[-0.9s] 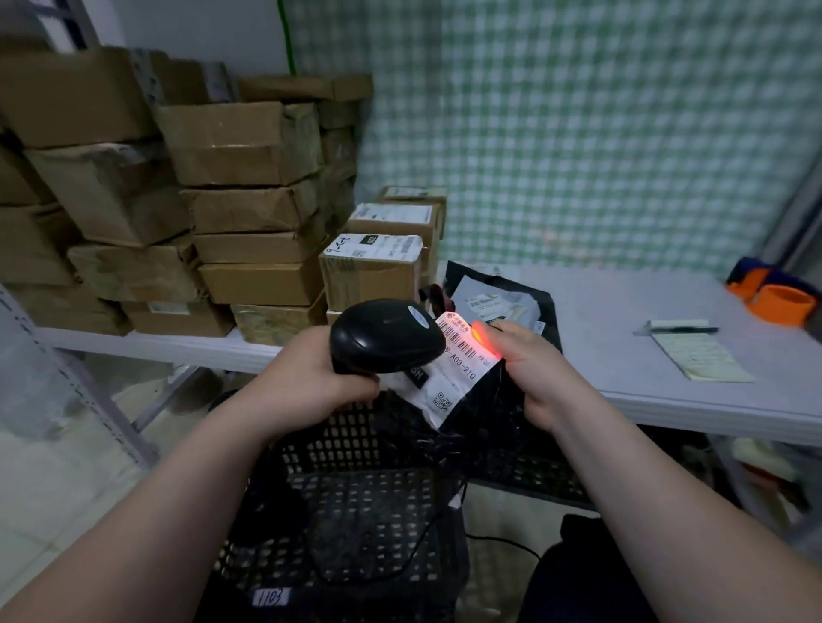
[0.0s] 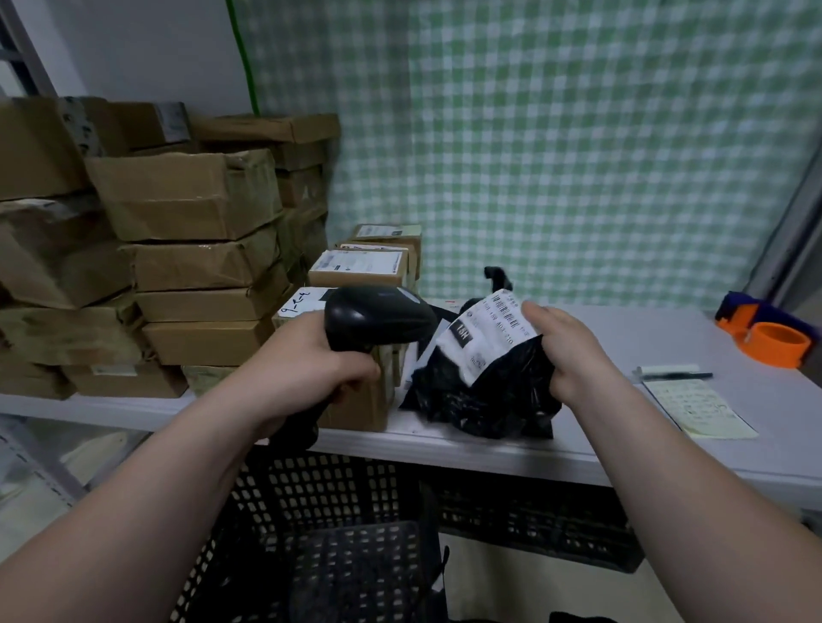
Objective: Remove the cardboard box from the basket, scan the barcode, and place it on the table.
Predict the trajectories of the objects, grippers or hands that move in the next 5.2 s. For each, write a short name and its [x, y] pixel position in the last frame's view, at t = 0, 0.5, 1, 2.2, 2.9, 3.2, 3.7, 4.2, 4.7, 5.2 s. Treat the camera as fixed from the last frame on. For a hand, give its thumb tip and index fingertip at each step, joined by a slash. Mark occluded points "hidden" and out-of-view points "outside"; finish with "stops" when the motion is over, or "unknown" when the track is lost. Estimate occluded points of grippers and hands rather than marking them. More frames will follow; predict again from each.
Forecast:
black barcode scanner: [360, 328] [344, 308] [348, 317] [121, 496] [103, 517] [105, 510] [114, 512] [154, 481] [239, 431] [308, 415]
black plastic parcel with white label: [485, 369] [464, 337] [464, 339] stops
black plastic parcel with white label: [250, 565] [250, 565] [250, 565] [250, 565] [225, 595] [224, 591] [214, 573] [264, 566] [371, 546] [470, 476]
left hand: [380, 372]/[375, 361] [360, 340]/[357, 334] [364, 350]/[362, 340] [134, 520]/[133, 512] [114, 533]/[108, 529] [117, 528]/[111, 522] [138, 541]/[141, 527] [194, 522]/[187, 490] [280, 475]/[272, 456] [345, 467]/[328, 459]
right hand: [516, 305]/[510, 315] [489, 334]/[507, 334] [462, 358]/[469, 352] [279, 499]/[266, 511] [198, 585]/[216, 564] [218, 558]/[220, 559] [223, 531]/[218, 529] [257, 502]/[269, 493] [367, 459]/[356, 473] [480, 398]/[468, 407]

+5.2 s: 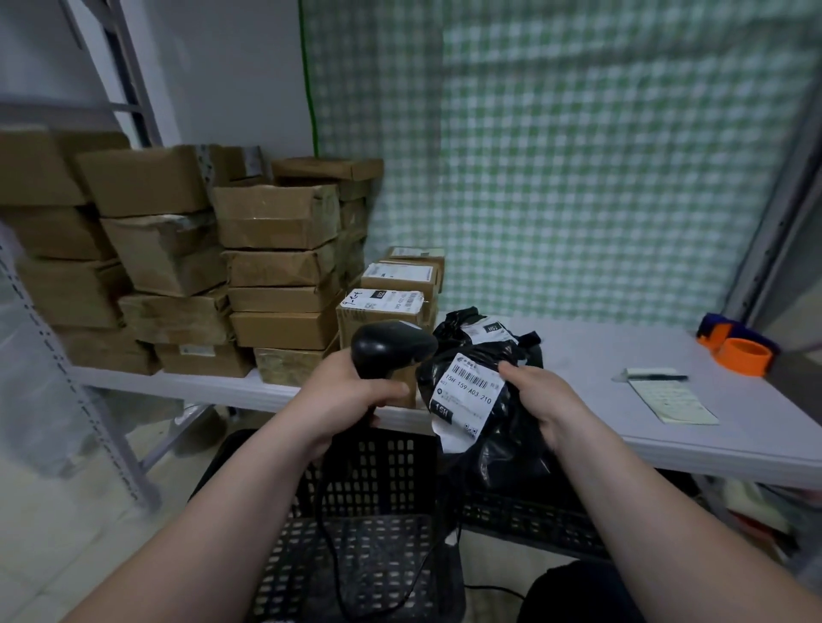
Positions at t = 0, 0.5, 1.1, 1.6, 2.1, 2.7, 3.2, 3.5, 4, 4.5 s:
black barcode scanner: [384, 352] [405, 363] [404, 360] [420, 351] [425, 351] [428, 333] [484, 285] [546, 262] [572, 296] [577, 320]
black plastic parcel with white label: [485, 414] [499, 411] [492, 406] [494, 372] [489, 387] [483, 367] stops
left hand: [406, 388]/[396, 379] [411, 407]/[406, 399] [415, 397]/[409, 389] [431, 382]/[429, 373] [432, 379]/[432, 371] [445, 348]/[443, 338] [504, 282]/[491, 290] [540, 287]/[525, 287] [508, 354]/[506, 330] [509, 357]/[510, 328]
right hand: [493, 364]/[484, 373] [507, 365]/[500, 379] [514, 373]/[504, 385] [498, 384]/[514, 396] [471, 383]/[469, 356] [472, 350]/[476, 341] [479, 332]/[491, 339] [556, 295]/[567, 290] [578, 311]/[587, 313] [576, 336]/[588, 339]

